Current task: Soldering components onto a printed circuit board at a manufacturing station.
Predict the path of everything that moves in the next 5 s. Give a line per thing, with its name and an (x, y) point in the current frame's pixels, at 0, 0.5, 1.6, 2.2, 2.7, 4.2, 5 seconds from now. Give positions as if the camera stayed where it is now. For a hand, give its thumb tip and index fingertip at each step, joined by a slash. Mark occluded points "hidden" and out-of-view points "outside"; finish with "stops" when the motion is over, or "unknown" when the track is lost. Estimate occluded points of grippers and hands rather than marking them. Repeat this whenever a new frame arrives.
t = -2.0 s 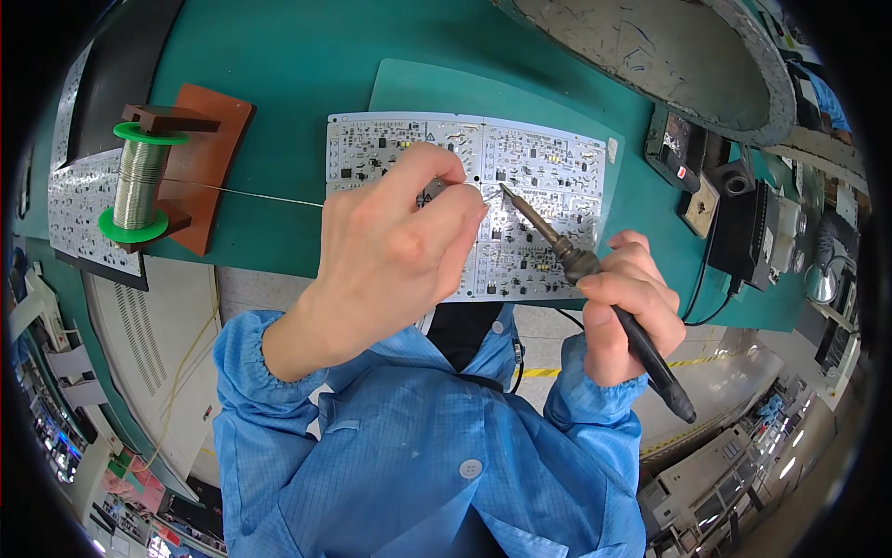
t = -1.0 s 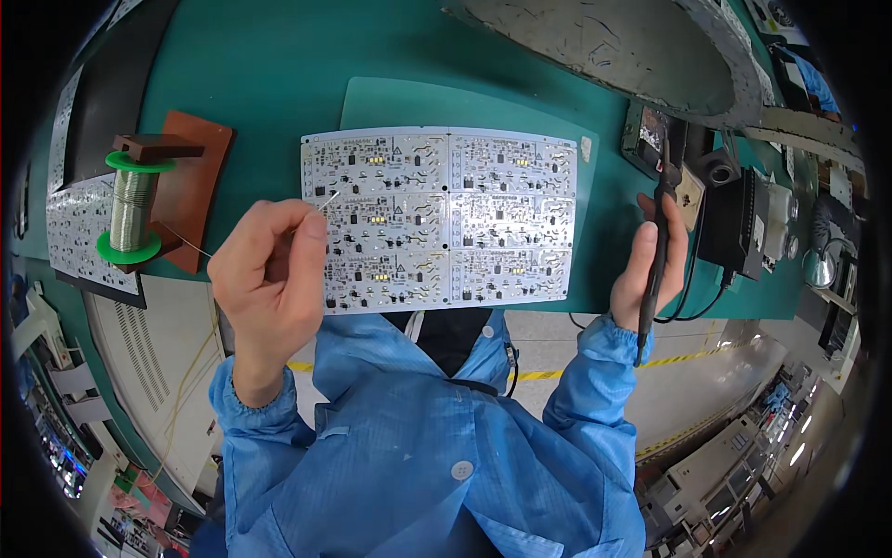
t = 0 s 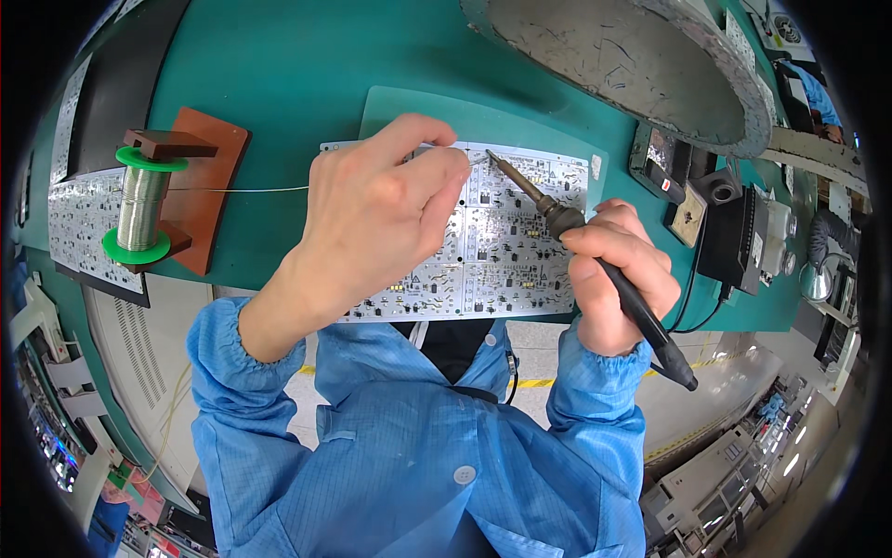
soldering iron with black handle: (588, 244) (681, 266) (618, 270) (640, 277) (654, 278) (645, 321) (650, 319)
thin silver solder wire: (293, 188) (213, 262) (188, 324) stops
white circuit board panel: (461, 233) (461, 233) (464, 233) (480, 241) (492, 248) (488, 353) (499, 369)
left hand: (447, 173)/(451, 167) (327, 220)/(322, 224) (309, 215)/(310, 206) (330, 240)/(305, 224) (342, 255)/(300, 226) (361, 307)/(329, 261) (428, 364)/(403, 329)
right hand: (569, 260)/(574, 236) (664, 285)/(682, 249) (566, 280)/(623, 247) (570, 282)/(648, 257) (585, 281)/(664, 263) (584, 331)/(620, 299) (621, 338)/(639, 308)

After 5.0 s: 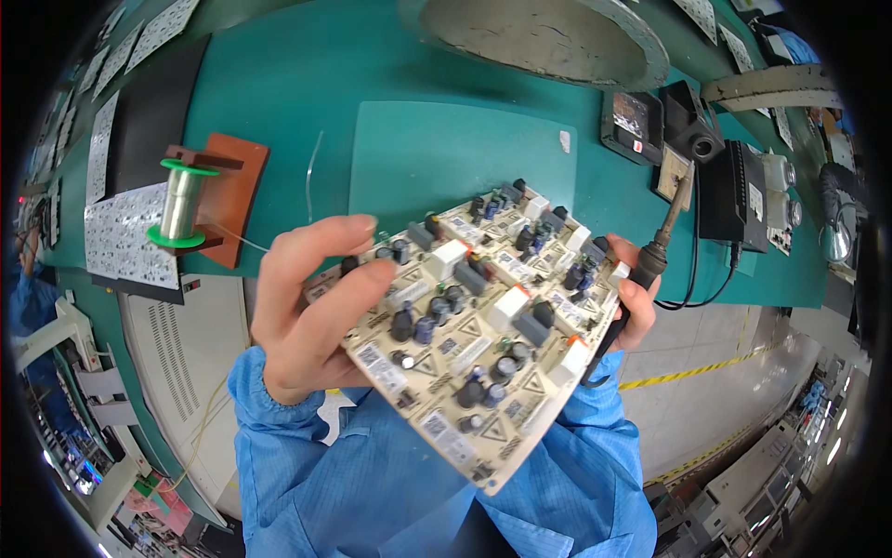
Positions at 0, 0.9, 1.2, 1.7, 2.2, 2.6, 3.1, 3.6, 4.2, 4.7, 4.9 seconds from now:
soldering iron with black handle: (644, 276) (659, 252) (659, 252) (654, 254) (650, 251) (646, 245) (619, 248) (608, 230) (600, 253) (624, 245) (617, 243)
white circuit board panel: (481, 314) (473, 299) (471, 301) (451, 305) (433, 296) (409, 290) (403, 264) (397, 293) (390, 323) (179, 13) outside
left hand: (418, 313)/(381, 259) (454, 282)/(402, 228) (445, 279)/(397, 224) (423, 265)/(379, 218) (398, 250)/(359, 206) (379, 248)/(346, 201) (400, 248)/(307, 205) (340, 259)/(287, 215) (290, 253)/(253, 221) (108, 44)/(107, 45) outside
right hand: (617, 299)/(631, 268) (635, 288)/(644, 253) (628, 284)/(641, 248) (622, 284)/(638, 247) (612, 282)/(634, 246) (608, 281)/(626, 242) (565, 278)/(595, 248) (585, 279)/(586, 233) (510, 288)/(590, 267) (581, 269)/(615, 243) (574, 270)/(607, 246)

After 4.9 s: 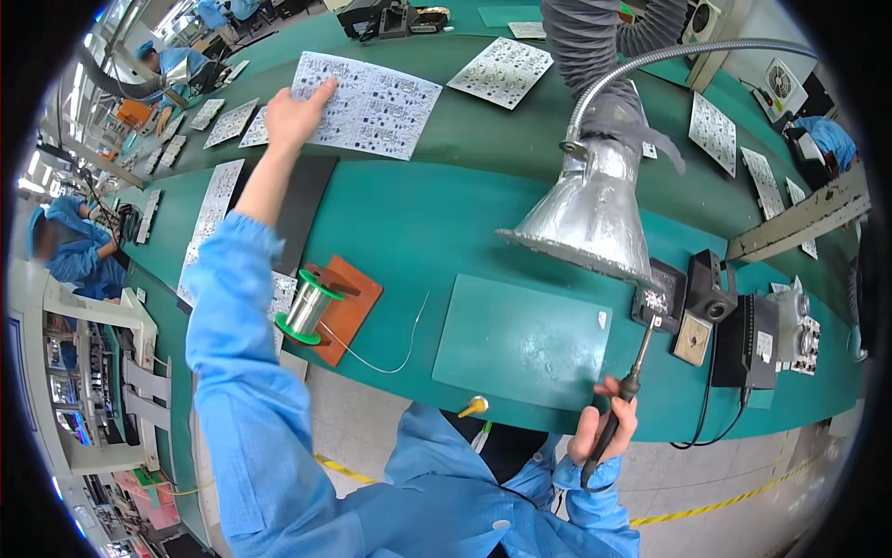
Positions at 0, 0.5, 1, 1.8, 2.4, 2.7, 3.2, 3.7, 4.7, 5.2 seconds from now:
soldering iron with black handle: (626, 396) (623, 392) (621, 393) (621, 387) (634, 424) (638, 389) (621, 377) (567, 417) (515, 446) (516, 449)
thin silver solder wire: (392, 371) (392, 371) (392, 371) (392, 371) (392, 371) (392, 371) (392, 371) (371, 385) (381, 390) (368, 393)
white circuit board panel: (500, 73) (500, 73) (497, 72) (423, 59) (458, 412) (518, 374) (523, 357) stops
left hand: (336, 86)/(306, 91) (433, 141)/(398, 108) (459, 87)/(436, 91) (375, 51)/(382, 58) (337, 404)/(345, 401) (440, 383)/(439, 389) (424, 328)/(416, 326) (446, 407)/(448, 402) (456, 405)/(457, 401) (432, 406)/(430, 405)
right hand: (590, 415)/(617, 399) (588, 417)/(615, 395) (585, 413)/(614, 396) (586, 401)/(614, 388) (599, 478)/(639, 424) (609, 405)/(637, 379) (594, 384)/(614, 366) (553, 457)/(570, 414) (499, 455)/(516, 447) (512, 448)/(511, 448)

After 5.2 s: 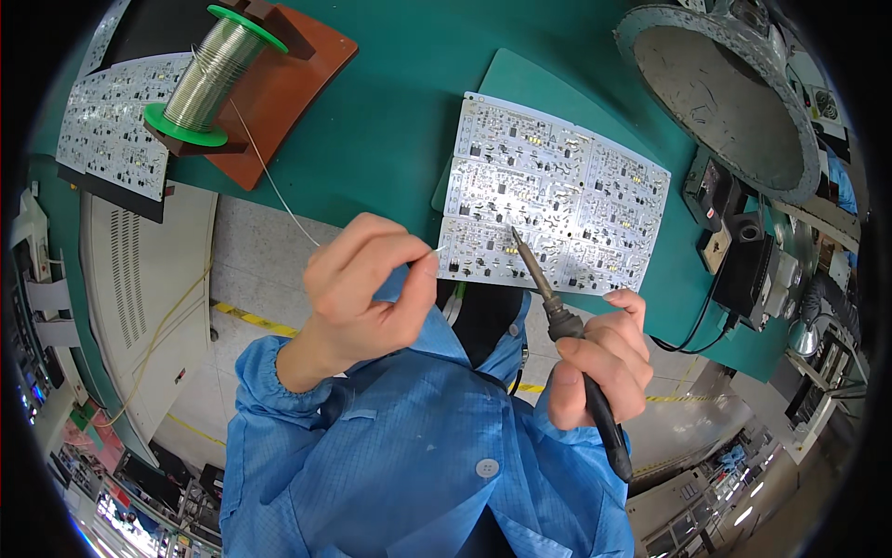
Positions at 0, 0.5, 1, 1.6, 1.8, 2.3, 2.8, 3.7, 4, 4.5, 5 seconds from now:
soldering iron with black handle: (573, 346) (542, 334) (554, 342) (537, 339) (540, 340) (713, 277) (657, 309) (552, 333) (545, 333) (539, 335) (549, 331)
thin silver solder wire: (309, 237) (306, 233) (300, 236) (302, 236) (301, 234) (309, 212) stops
left hand: (422, 258)/(424, 257) (426, 248)/(426, 250) (412, 261)/(410, 260) (425, 254)/(424, 253) (427, 254)/(421, 258) (454, 192)/(434, 191) (470, 196)/(455, 205) stops
right hand: (563, 342)/(567, 343) (527, 352)/(535, 333) (542, 348)/(545, 338) (525, 342)/(528, 335) (529, 347)/(532, 341) (698, 295)/(718, 271) (641, 364)/(664, 298) (547, 361)/(555, 332) (541, 364)/(551, 333) (533, 367)/(547, 334) (551, 370)/(556, 328)

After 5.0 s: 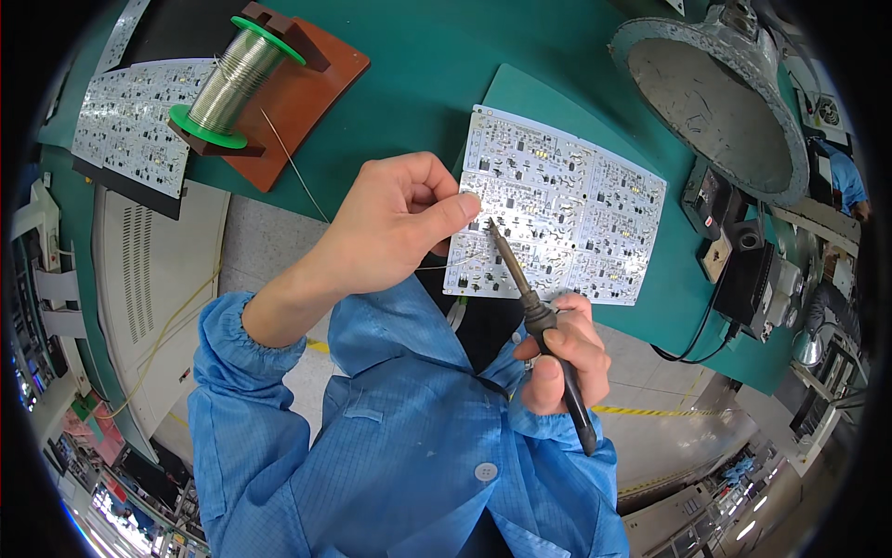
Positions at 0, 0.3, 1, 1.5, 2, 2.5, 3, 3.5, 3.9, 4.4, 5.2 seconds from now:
soldering iron with black handle: (546, 333) (596, 292) (606, 284) (585, 302) (591, 295) (600, 291) (596, 287) (594, 266) (593, 260) (615, 254) (618, 263)
thin silver solder wire: (323, 213) (323, 213) (318, 217) (338, 199) (340, 199) (335, 196) (343, 191) (331, 177) (333, 174) (330, 154) (332, 157)
left hand: (475, 204)/(457, 213) (471, 198)/(455, 210) (444, 277)/(443, 268) (462, 227)/(466, 222) (462, 229)/(468, 220) (462, 226)/(467, 216) (466, 220)/(475, 212) (459, 192)/(466, 186) (462, 186)/(469, 179) (467, 172)/(469, 169) (460, 182)/(465, 178)
right hand: (547, 370)/(553, 331) (538, 325)/(591, 288) (561, 319)/(589, 287) (578, 323)/(582, 301) (589, 315)/(587, 295) (604, 314)/(601, 291) (597, 305)/(593, 286) (592, 285)/(590, 264) (587, 272)/(587, 255) (619, 274)/(611, 253) (618, 282)/(615, 262)

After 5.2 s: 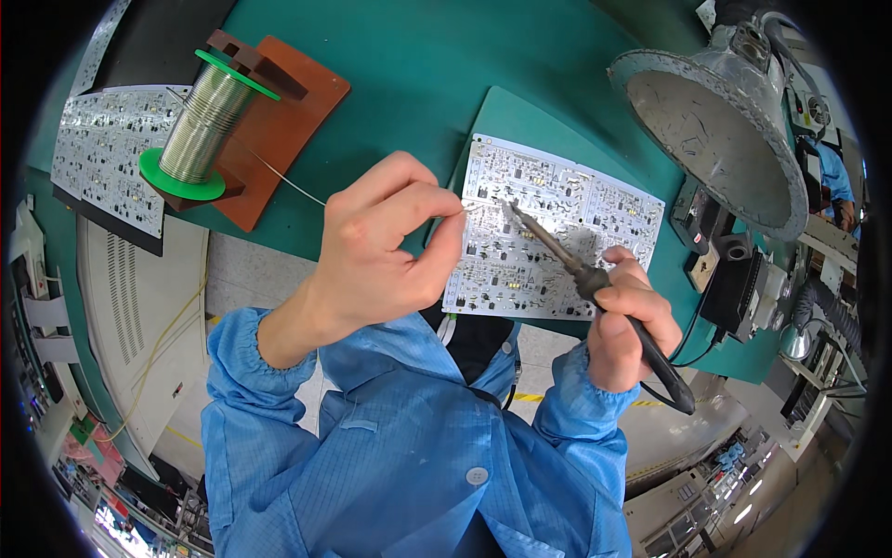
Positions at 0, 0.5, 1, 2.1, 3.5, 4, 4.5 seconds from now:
soldering iron with black handle: (608, 299) (698, 292) (596, 276) (642, 290) stops
thin silver solder wire: (316, 199) (305, 192) (316, 167) (311, 168) (290, 203) (290, 202) (330, 225)
white circuit board panel: (559, 229) (559, 229) (559, 229) (559, 229) (543, 230) (545, 231) (530, 226)
left hand: (449, 216)/(455, 214) (446, 201)/(449, 196) (450, 169)/(447, 167) (456, 164)/(455, 158) (415, 195)/(413, 192) (410, 196)/(406, 194) (441, 240)/(450, 231)
right hand: (607, 320)/(604, 296) (690, 304)/(708, 284) (582, 301)/(590, 270) (640, 320)/(640, 277) (608, 297)/(650, 276) stops

